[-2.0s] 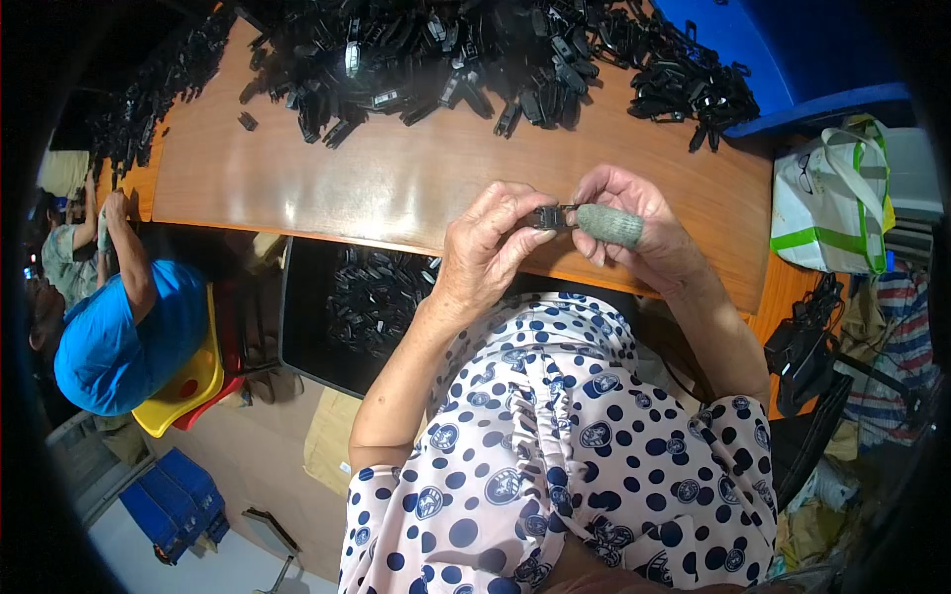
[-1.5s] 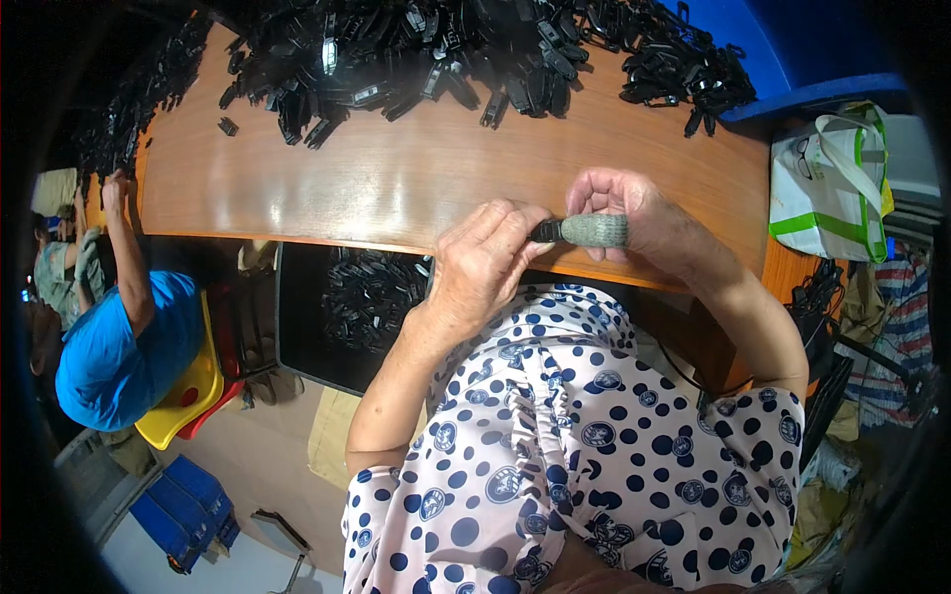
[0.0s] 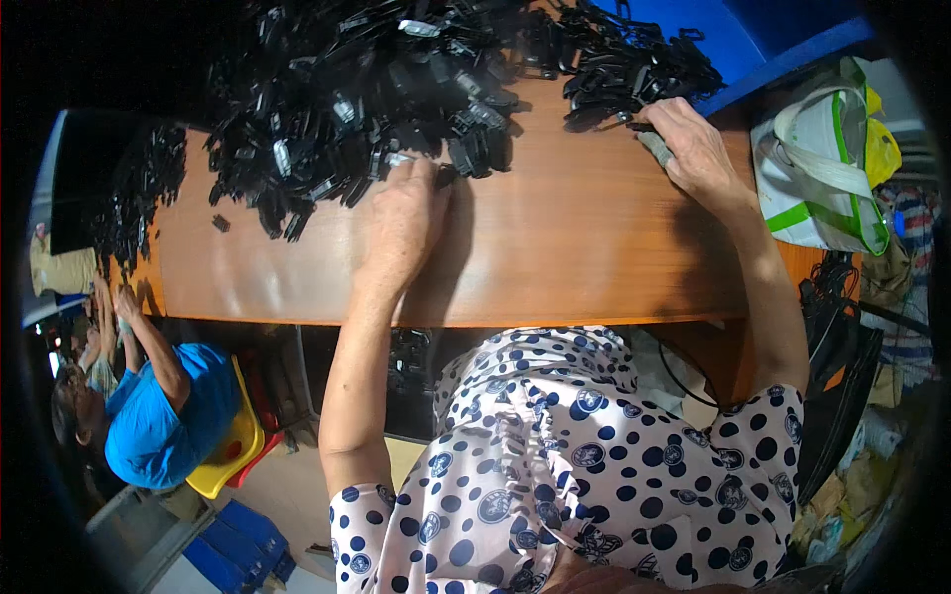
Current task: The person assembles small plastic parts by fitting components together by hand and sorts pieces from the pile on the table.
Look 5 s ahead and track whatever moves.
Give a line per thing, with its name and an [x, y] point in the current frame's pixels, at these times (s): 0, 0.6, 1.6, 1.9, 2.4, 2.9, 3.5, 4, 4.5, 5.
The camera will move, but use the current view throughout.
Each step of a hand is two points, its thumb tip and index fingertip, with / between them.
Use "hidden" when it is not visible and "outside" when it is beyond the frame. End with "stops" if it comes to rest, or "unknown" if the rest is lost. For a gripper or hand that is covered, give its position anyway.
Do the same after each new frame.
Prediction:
black plastic buckle body: [443, 175] [460, 249] [516, 284] [532, 257] [523, 234] hidden hidden hidden hidden hidden
black plastic loop frame: [639, 126] [487, 247] [534, 278] hidden hidden hidden hidden hidden hidden hidden
black plastic buckle body: hidden hidden hidden hidden hidden [413, 148] [439, 208] [443, 189] [453, 199] [463, 196]
black plastic loop frame: hidden hidden hidden hidden hidden hidden [567, 166] [534, 218] [519, 222] [530, 215]
left hand: [440, 187]/[428, 177] [483, 257]/[472, 232] [521, 297]/[516, 272] [550, 277]/[540, 248] [541, 235]/[549, 222] [392, 176]/[400, 157] [392, 214]/[390, 199] [438, 211]/[447, 198] [439, 210]/[468, 199] [451, 214]/[458, 199]
right hand: [660, 138]/[645, 116] [520, 262]/[495, 231] [556, 283]/[541, 276] [550, 263]/[532, 244] [548, 257]/[528, 263] [632, 127]/[624, 117] [590, 167]/[570, 155] [551, 223]/[535, 207] [543, 222]/[523, 211] [556, 220]/[533, 205]

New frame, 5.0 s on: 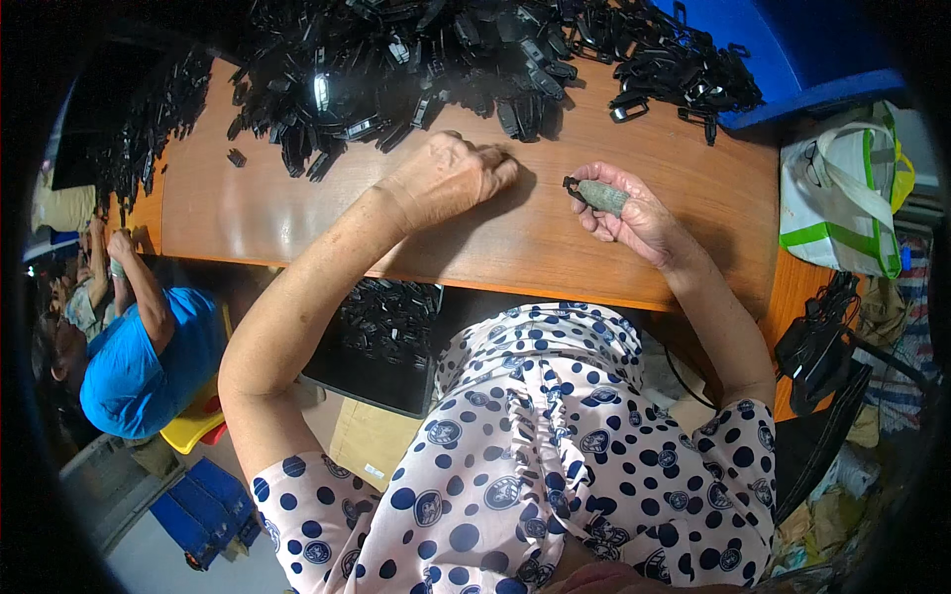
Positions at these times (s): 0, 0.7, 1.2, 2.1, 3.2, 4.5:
black plastic buckle body: [505, 159] [478, 179] [501, 224] [448, 298] [376, 342] hidden
black plastic loop frame: [574, 187] [535, 194] [519, 224] hidden hidden hidden
left hand: [490, 175]/[499, 162] [479, 195]/[480, 173] [505, 241]/[500, 214] [454, 309]/[447, 285] [363, 345]/[374, 330] [487, 197]/[484, 167]
right hand: [601, 195]/[577, 178] [557, 194]/[537, 180] [536, 231]/[521, 210] [440, 302]/[441, 296] [412, 360]/[402, 345] [572, 163]/[573, 159]

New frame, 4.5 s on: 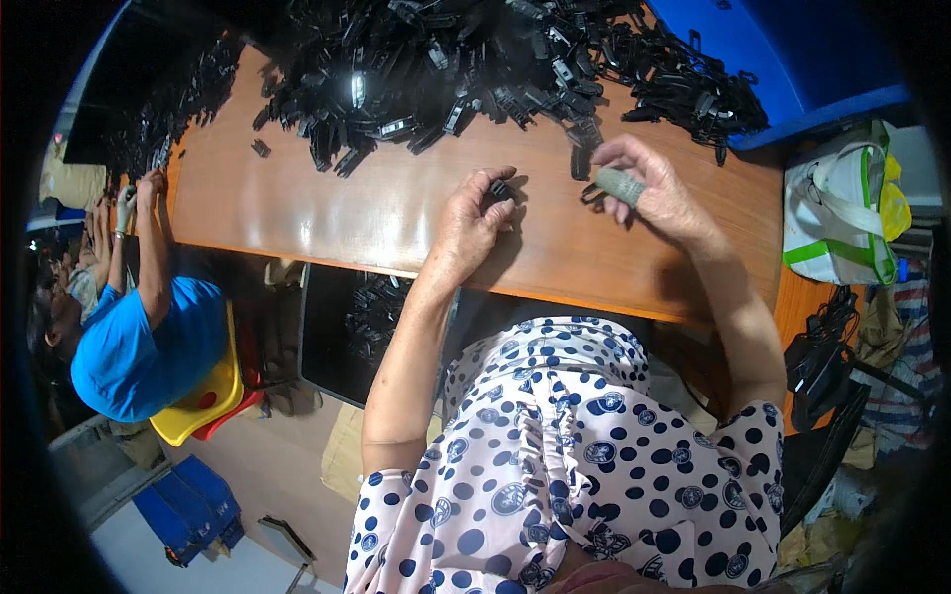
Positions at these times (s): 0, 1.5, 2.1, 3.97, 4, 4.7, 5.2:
black plastic buckle body: [498, 192] [577, 231] hidden hidden hidden hidden hidden
black plastic loop frame: [593, 192] [592, 238] hidden hidden hidden hidden hidden
black plastic buckle body: hidden hidden [560, 126] [564, 240] [566, 241] [613, 212] [612, 196]
black plastic loop frame: hidden hidden [637, 119] [580, 240] [582, 242] hidden hidden
left hand: [514, 205]/[512, 176] [585, 249]/[588, 221] [554, 140]/[560, 124] [570, 252]/[567, 229] [573, 254]/[570, 231] [628, 222]/[632, 205] [629, 203]/[638, 194]
right hand: [598, 177]/[598, 174] [602, 264]/[562, 244] [649, 137]/[649, 115] [589, 241]/[587, 231] [590, 242]/[588, 233] [631, 227]/[600, 251] [622, 225]/[596, 201]

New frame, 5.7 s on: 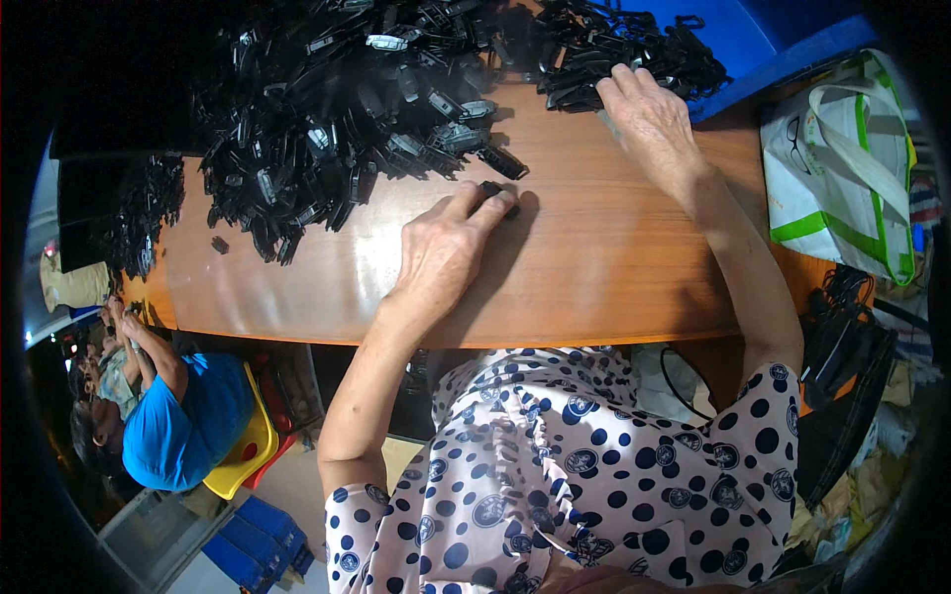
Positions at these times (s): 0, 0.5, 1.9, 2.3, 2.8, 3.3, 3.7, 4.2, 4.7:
black plastic buckle body: [499, 198] [455, 202] [463, 257] [423, 240] [438, 259] [444, 285] [458, 323] [411, 339] hidden
black plastic loop frame: hidden [557, 124] [477, 218] [468, 182] [454, 255] [459, 282] [475, 317] hidden hidden
black plastic loop frame: hidden hidden [470, 223] [393, 196] [373, 217] stops
left hand: [482, 220]/[501, 198] [473, 217]/[465, 203] [472, 272]/[460, 264] [444, 252]/[434, 239] [448, 275]/[433, 255] [451, 298]/[437, 280] [465, 332]/[453, 317] [418, 358]/[422, 331] [351, 351]/[326, 336]
right hand: [624, 110]/[615, 95] [573, 146]/[562, 120] [515, 242]/[482, 210] [497, 202]/[484, 172] [470, 253]/[455, 240] [467, 285]/[464, 269] [480, 319]/[484, 317] [415, 361]/[421, 364] [400, 230]/[385, 204]

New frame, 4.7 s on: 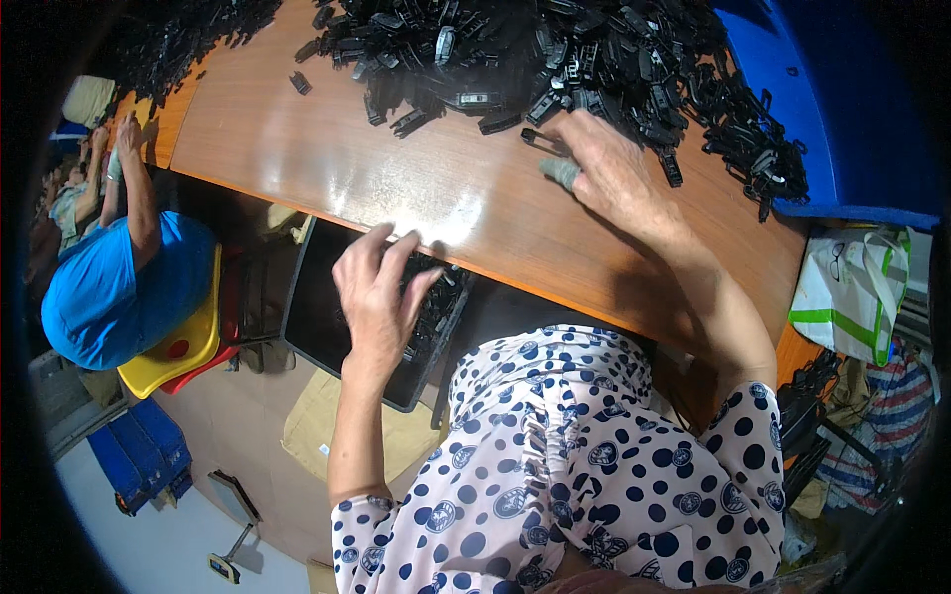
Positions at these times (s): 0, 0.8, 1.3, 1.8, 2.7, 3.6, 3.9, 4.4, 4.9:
black plastic loop frame: [542, 141] [583, 167] [599, 217] [565, 253] hidden hidden hidden hidden hidden
black plastic buckle body: hidden [532, 170] [555, 203] [541, 242] [424, 278] [402, 268] [394, 251] [531, 255] [722, 335]
left hand: [430, 266]/[415, 236] [540, 175]/[540, 160] [568, 230]/[567, 207] [544, 267]/[546, 241] [446, 288]/[459, 261] [504, 284]/[496, 229] [486, 269]/[484, 227] [541, 260]/[545, 251] [621, 292]/[625, 276]
right hand: [557, 169]/[556, 139] [596, 172]/[596, 154] [617, 220]/[615, 196] [583, 253]/[578, 236] [450, 288]/[437, 298] [485, 281]/[457, 256] [483, 281]/[458, 271] [559, 288]/[561, 255] [700, 332]/[711, 323]

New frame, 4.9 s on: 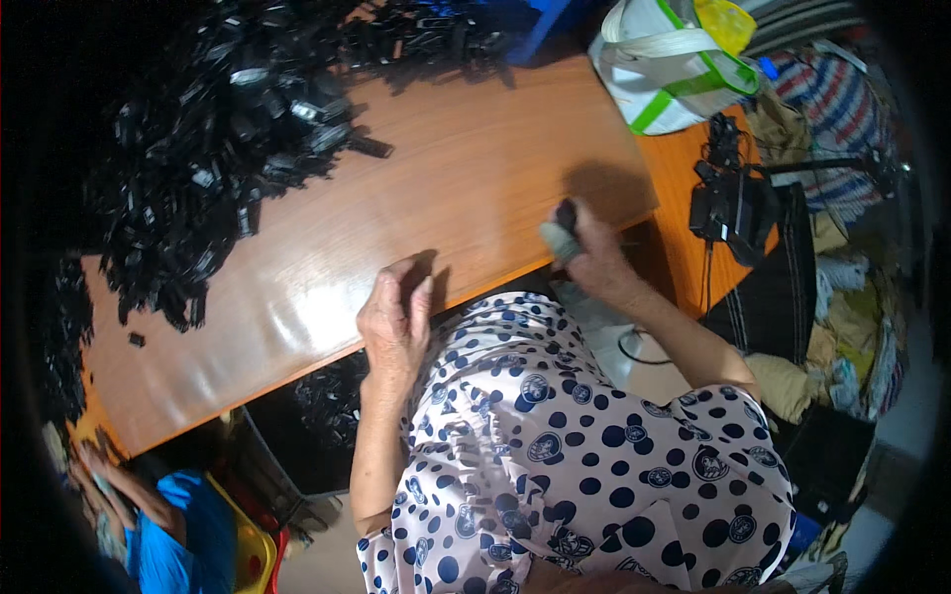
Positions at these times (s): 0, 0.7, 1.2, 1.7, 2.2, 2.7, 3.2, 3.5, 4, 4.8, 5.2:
black plastic buckle body: [566, 218] [651, 213] [631, 205] [301, 351] [209, 409] stops
black plastic buckle body: [370, 147] [370, 147] [370, 147] [370, 147] [383, 144] [374, 178] [373, 188] [367, 184] [354, 196] [326, 188] [329, 243]
bunch of black plastic loop frames: [453, 37] [453, 37] [453, 37] [453, 37] [479, 39] [421, 71] [421, 83] stops
black plastic loop frame: hidden hidden hidden hidden hidden [543, 11] [543, 11] [495, 43] hidden hidden hidden
left hand: [422, 281]/[412, 267] [425, 284]/[420, 277] [395, 286]/[392, 281] [285, 214]/[280, 201] [384, 153]/[382, 125] [364, 192]/[363, 169] [366, 204]/[360, 178] [360, 200]/[352, 172] [355, 212]/[343, 181] [327, 209]/[313, 186] [323, 258]/[326, 231]
right hand: [548, 232]/[553, 214] [660, 241]/[668, 199] [646, 233]/[648, 190] [348, 357]/[306, 335] outside [412, 34]/[426, 20] [430, 0]/outside outside outside outside [399, 218]/[358, 215]

